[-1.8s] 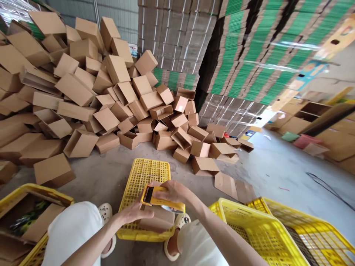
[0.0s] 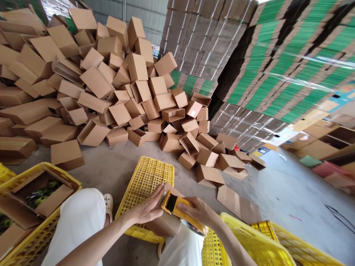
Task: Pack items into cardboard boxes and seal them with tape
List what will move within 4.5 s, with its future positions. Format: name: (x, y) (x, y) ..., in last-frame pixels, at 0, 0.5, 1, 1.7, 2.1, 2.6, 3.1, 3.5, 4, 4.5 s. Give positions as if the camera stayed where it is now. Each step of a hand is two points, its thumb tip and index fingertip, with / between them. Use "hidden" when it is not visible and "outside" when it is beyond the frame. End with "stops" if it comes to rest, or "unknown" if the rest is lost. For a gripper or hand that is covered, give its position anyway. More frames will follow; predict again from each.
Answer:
small brown cardboard box: (164, 218) (167, 217) (167, 219) (169, 216) (170, 215) (155, 209) (142, 198) (154, 206) (160, 208) (160, 208)
yellow tape dispenser: (185, 212) (185, 213) (187, 217) (193, 223) (205, 233) (175, 207) (138, 181) (147, 191) (153, 194) (159, 198)
left hand: (163, 212)/(166, 187) (167, 222)/(170, 190) (168, 225)/(171, 191) (169, 231)/(179, 201) (168, 231)/(178, 201) (155, 204)/(161, 182) (131, 186)/(131, 179) (137, 196)/(138, 188) (142, 198)/(144, 186) (145, 204)/(148, 188)
right hand: (177, 204)/(181, 211) (180, 206)/(182, 211) (183, 210)/(184, 214) (190, 217)/(190, 222) (201, 228)/(200, 232) (173, 201)/(173, 206) (133, 177)/(138, 180) (141, 186)/(145, 189) unknown

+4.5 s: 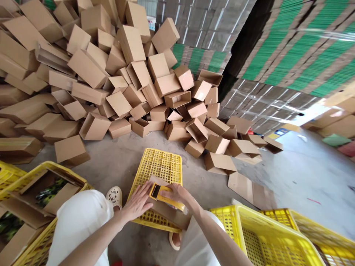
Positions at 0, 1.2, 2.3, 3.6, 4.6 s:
yellow tape dispenser: (167, 197) (164, 192) (176, 203) (185, 209) hidden
left hand: (152, 202)/(154, 185) (153, 206)/(147, 182) (156, 209)/(156, 187) (158, 219)/(165, 194) (163, 221)/(173, 197)
right hand: (160, 194)/(165, 196) (154, 188)/(162, 187) (172, 198)/(175, 198) (181, 204)/(182, 204) unknown

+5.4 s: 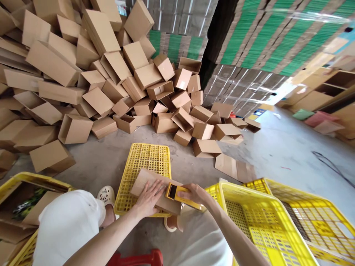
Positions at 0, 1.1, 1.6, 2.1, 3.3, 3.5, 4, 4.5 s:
small brown cardboard box: (158, 192) (140, 189) (142, 191) hidden (141, 189) stops
yellow tape dispenser: (185, 197) (166, 191) (171, 193) (171, 193) (182, 196) (183, 196) (183, 196) (189, 199)
left hand: (156, 209)/(166, 186) (138, 207)/(148, 187) (140, 209)/(151, 186) unknown
right hand: (179, 193)/(180, 193) (160, 189)/(162, 189) (166, 191)/(167, 191) (166, 191)/(167, 191) unknown

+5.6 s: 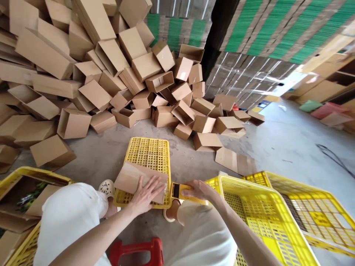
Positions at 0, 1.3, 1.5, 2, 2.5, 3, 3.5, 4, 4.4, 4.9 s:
yellow tape dispenser: hidden (173, 165) (173, 165) (172, 174) (171, 169) (163, 170) stops
left hand: (154, 205)/(166, 185) (166, 210)/(168, 192) (164, 208)/(165, 195) (134, 195)/(139, 172) (124, 170)/(124, 172) (136, 186)/(140, 176) (126, 181)/(128, 171) (129, 183)/(132, 173) (135, 190)/(140, 180) (128, 187)/(130, 177)

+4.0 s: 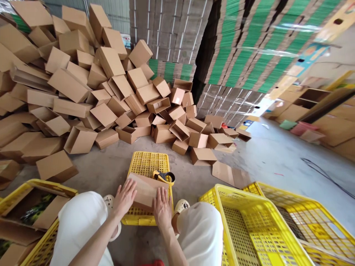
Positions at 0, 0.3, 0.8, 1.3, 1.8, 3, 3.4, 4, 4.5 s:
small brown cardboard box: (145, 192) (143, 194) (145, 194) (146, 192) (145, 193) (156, 196) (151, 200) stops
left hand: (134, 191)/(137, 183) (139, 199)/(144, 189) (133, 196)/(134, 187) (130, 195)/(133, 185) (139, 195)/(139, 186) unknown
right hand: (156, 199)/(158, 189) (149, 202)/(151, 192) (156, 205)/(158, 195) (154, 205)/(155, 194) (153, 199)/(154, 188) (147, 209)/(159, 187) (133, 216)/(137, 196) (158, 217)/(157, 201) (158, 205)/(156, 192)

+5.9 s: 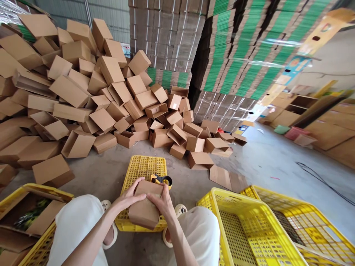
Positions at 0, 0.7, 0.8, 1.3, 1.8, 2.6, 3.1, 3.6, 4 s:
small brown cardboard box: (146, 204) (146, 203) (148, 204) (148, 204) (148, 204) (139, 201) (130, 197) (144, 206) (145, 204)
left hand: (145, 190)/(144, 178) (147, 191)/(145, 177) (145, 188)/(145, 178) (146, 196)/(143, 176) (144, 188)/(143, 178) (134, 182)/(135, 175) (113, 180)/(114, 182) (127, 205)/(128, 197) (129, 218)/(131, 206)

